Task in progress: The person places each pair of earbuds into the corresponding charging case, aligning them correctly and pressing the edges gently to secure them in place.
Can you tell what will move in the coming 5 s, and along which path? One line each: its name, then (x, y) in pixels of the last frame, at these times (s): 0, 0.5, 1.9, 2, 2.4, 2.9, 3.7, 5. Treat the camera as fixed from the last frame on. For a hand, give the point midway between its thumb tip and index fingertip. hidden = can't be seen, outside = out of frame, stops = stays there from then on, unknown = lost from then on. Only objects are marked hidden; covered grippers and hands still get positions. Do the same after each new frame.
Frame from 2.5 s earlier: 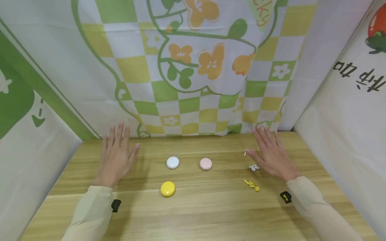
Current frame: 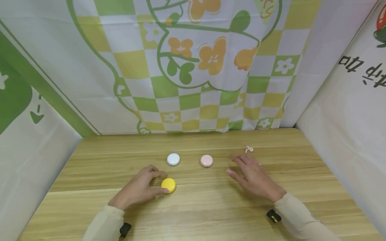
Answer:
round yellow charging case: (169, 185) (168, 186) (188, 174) (191, 173) (197, 173) (201, 174) (205, 171) (206, 170)
left hand: (163, 180) (165, 185) (183, 175) (186, 174) (191, 174) (197, 174) (200, 172) (198, 170)
right hand: (222, 162) (221, 164) (207, 170) (206, 170) (202, 169) (198, 169) (201, 170) (203, 167)

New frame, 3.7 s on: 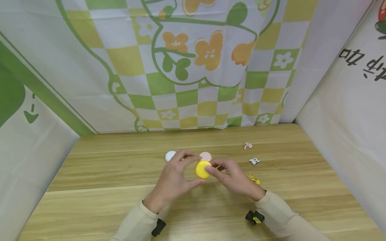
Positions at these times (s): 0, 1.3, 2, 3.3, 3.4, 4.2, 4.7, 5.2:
round yellow charging case: (203, 169) (204, 168) (205, 167) (195, 156) (195, 156) (195, 157) stops
yellow earbud: (256, 181) (256, 181) (256, 181) (256, 181) (256, 181) (256, 180) (256, 180) (249, 172)
left hand: (198, 170) (195, 168) (196, 169) (187, 159) (186, 159) (187, 160) stops
right hand: (199, 168) (201, 165) (202, 163) (235, 164) (238, 166) (249, 180) (249, 180) (243, 171)

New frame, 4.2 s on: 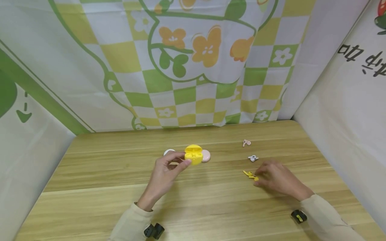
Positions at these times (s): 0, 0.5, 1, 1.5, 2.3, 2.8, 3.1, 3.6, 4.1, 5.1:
round yellow charging case: (194, 155) (194, 156) (196, 157) (199, 159) (202, 161) stops
yellow earbud: (255, 178) (255, 178) (248, 170) (235, 161) (225, 155) (220, 154) (217, 154) (213, 155) (211, 157) (207, 161)
left hand: (185, 159) (186, 159) (187, 160) (190, 162) (192, 163) (194, 164) stops
right hand: (248, 178) (248, 178) (242, 169) (231, 162) (219, 156) (216, 155) (213, 155) (209, 155) (206, 158) (204, 161)

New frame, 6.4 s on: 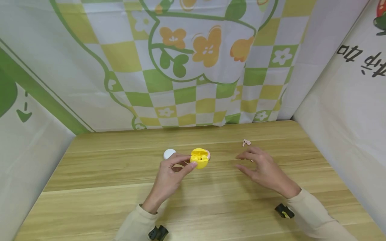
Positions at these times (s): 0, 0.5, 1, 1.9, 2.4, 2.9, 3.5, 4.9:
round yellow charging case: (200, 159) (200, 159) (200, 160) (201, 159) (201, 160) (202, 161) (203, 162) (207, 166)
yellow earbud: hidden (246, 173) (246, 173) (248, 173) (244, 169) (236, 163) (228, 159) (208, 159)
left hand: (191, 161) (191, 161) (192, 161) (192, 162) (192, 162) (193, 163) (194, 164) (199, 166)
right hand: (231, 162) (237, 164) (239, 166) (242, 173) (239, 168) (232, 164) (224, 159) (207, 158)

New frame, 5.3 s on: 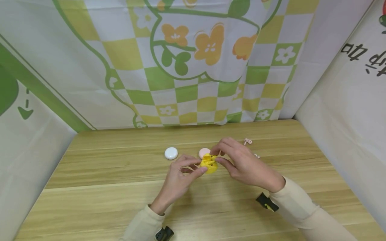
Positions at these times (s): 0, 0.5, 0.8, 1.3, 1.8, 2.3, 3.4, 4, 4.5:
right hand: (208, 157) (207, 159) (207, 159) (206, 160) (206, 159) (208, 157) (207, 167) (210, 153) (209, 156)

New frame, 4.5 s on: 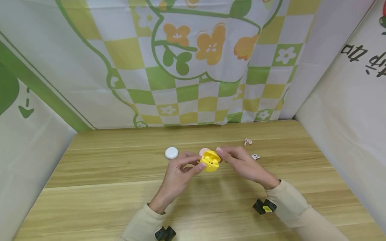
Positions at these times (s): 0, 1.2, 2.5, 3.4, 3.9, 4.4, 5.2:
round yellow charging case: (210, 161) (209, 165) (209, 164) (207, 167) (193, 164) (156, 150) (133, 150)
left hand: (199, 161) (201, 165) (201, 164) (204, 167) (190, 166) (152, 151) (131, 150)
right hand: (210, 155) (207, 159) (208, 163) (206, 165) (208, 165) (211, 167) (213, 169)

